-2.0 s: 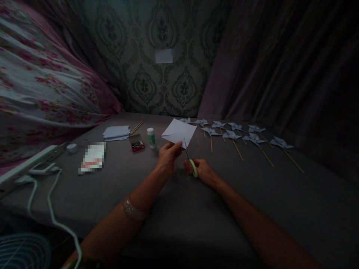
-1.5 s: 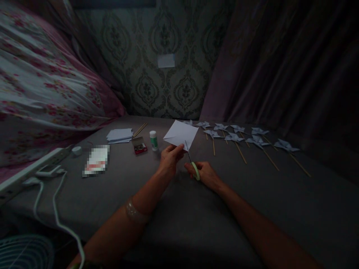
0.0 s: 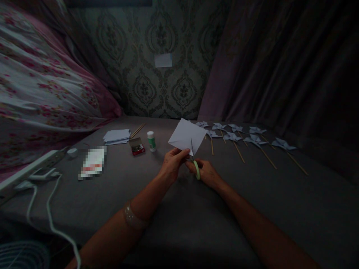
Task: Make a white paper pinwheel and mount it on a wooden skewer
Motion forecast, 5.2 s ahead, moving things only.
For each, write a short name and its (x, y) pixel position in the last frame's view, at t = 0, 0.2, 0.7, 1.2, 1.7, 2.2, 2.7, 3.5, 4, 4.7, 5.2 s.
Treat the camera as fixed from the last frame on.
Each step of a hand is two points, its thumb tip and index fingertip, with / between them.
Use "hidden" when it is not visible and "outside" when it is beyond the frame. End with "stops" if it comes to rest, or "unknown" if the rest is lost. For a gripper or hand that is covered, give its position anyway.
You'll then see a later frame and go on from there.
white paper square: (187, 137) (188, 139) (187, 138) (187, 138) (186, 138) (172, 133) (189, 139) (203, 144) (188, 138) (182, 138) (184, 141)
green-handled scissors: (195, 162) (195, 162) (195, 162) (194, 161) (194, 161) (195, 165) (195, 163) (197, 166) (202, 163) (220, 168) (224, 166)
left hand: (192, 150)/(188, 153) (192, 151)/(188, 152) (191, 150)/(187, 151) (190, 150)/(187, 151) (187, 146)/(182, 150) (176, 139)/(170, 145) (189, 149)/(184, 151) (196, 155)/(195, 155) (186, 148)/(184, 147) (180, 147)/(174, 150) (181, 151)/(179, 153)
right hand: (186, 163)/(192, 171) (186, 163)/(192, 172) (185, 162)/(193, 173) (186, 163)/(193, 174) (186, 163)/(194, 174) (190, 172)/(199, 178) (189, 167)/(197, 172) (193, 173)/(193, 173) (201, 168)/(206, 175) (225, 175)/(227, 176) (231, 174)/(231, 175)

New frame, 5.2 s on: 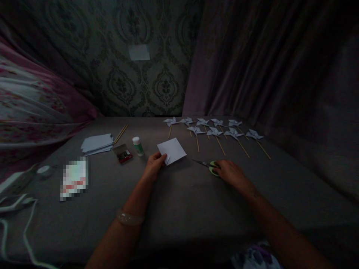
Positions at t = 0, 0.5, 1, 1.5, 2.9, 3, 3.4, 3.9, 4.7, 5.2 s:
white paper square: (172, 150) (175, 152) (176, 156) (175, 160) stops
green and white glue stick: (138, 146) (138, 146) (138, 146) (138, 146) (142, 146) (146, 145) (170, 150) (174, 153) (187, 148) (178, 150)
left hand: (169, 155)/(168, 156) (172, 156)/(172, 155) (168, 157)/(165, 153) (165, 163)/(166, 162) (146, 147)/(141, 143) (151, 146)/(146, 142) (175, 152)/(169, 149) (178, 154)/(172, 152) (168, 161)/(171, 160) (169, 165)/(172, 163)
right hand: (215, 169)/(215, 169) (186, 154)/(188, 151) (183, 158)/(188, 150) (182, 162)/(182, 161) (208, 161)/(209, 164) (205, 154)/(207, 159) (185, 157)/(184, 150) (176, 164)/(177, 155) (185, 145)/(189, 148) (176, 148)/(180, 150)

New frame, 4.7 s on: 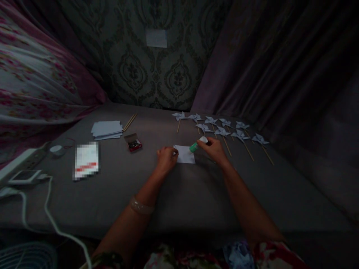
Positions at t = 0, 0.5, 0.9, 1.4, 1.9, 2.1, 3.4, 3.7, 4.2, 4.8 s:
green and white glue stick: (198, 144) (189, 145) stops
right hand: (197, 141)/(200, 144) (187, 142)/(190, 145) (184, 144)/(188, 145) (184, 149)/(185, 147) stops

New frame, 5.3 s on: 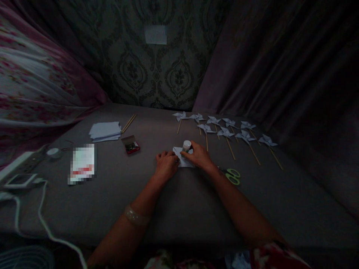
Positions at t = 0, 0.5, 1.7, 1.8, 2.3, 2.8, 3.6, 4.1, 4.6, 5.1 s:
green and white glue stick: (186, 149) (187, 149) (203, 143) (204, 144) (194, 148) (185, 148) (194, 145) (190, 148) (186, 148) (186, 148)
left hand: (178, 162)/(180, 161) (179, 162)/(180, 161) (178, 162)/(180, 161) (178, 162)/(180, 161) (179, 162)/(180, 160) (178, 162)/(180, 160) (179, 162)/(179, 161) (180, 163)/(181, 154) stops
right hand: (182, 153)/(186, 149) (184, 154)/(185, 149) (202, 138)/(204, 143) (205, 139)/(206, 144) (190, 148)/(193, 148) (183, 152)/(184, 150) (191, 146)/(193, 145) (185, 150)/(189, 148) (182, 152)/(186, 149) (185, 154)/(185, 150)

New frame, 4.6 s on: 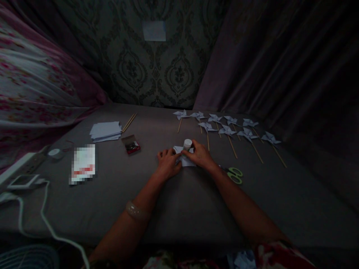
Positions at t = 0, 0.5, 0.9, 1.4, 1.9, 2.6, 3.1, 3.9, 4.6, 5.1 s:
green and white glue stick: (187, 147) (187, 148) (186, 148) (187, 147) (187, 147) (212, 139) (184, 146) (175, 144) (160, 139) (153, 139)
left hand: (180, 163)/(181, 156) (180, 162)/(182, 154) (180, 163)/(182, 155) (180, 162)/(182, 155) (180, 162)/(182, 155) (180, 155)/(180, 151) (184, 153)/(180, 142) (179, 147)/(175, 142) (165, 141)/(160, 137) (158, 140)/(152, 138)
right hand: (182, 151)/(186, 148) (185, 153)/(185, 149) (183, 152)/(185, 148) (185, 154)/(185, 151) (183, 152)/(186, 148) (217, 135)/(212, 139) (188, 141)/(183, 145) (180, 146)/(176, 156) (183, 168)/(181, 165) (185, 165)/(182, 167)

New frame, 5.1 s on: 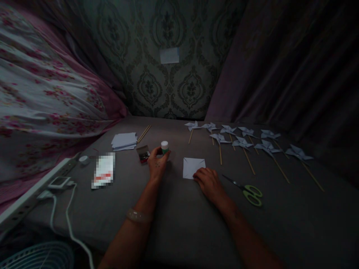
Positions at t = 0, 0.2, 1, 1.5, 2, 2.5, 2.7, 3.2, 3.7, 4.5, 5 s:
green and white glue stick: (165, 149) (164, 150) (201, 167) (203, 169) (178, 152) (158, 148) stops
left hand: (169, 151)/(164, 148) (168, 151)/(163, 149) (200, 172)/(200, 163) (204, 175)/(206, 164) (183, 155)/(179, 149) (161, 150)/(157, 146) (160, 150)/(156, 146) (161, 149)/(156, 146) (160, 151)/(152, 149) (188, 170)/(192, 170) (190, 172)/(191, 172)
right hand: (195, 178)/(192, 179) (196, 177)/(193, 179) (201, 167)/(201, 161) (205, 168)/(202, 164) (206, 162)/(202, 160) (199, 170)/(196, 170) (198, 175)/(195, 174) (193, 179)/(193, 176) (193, 179)/(192, 180) (197, 179)/(194, 181) (197, 178)/(195, 179)

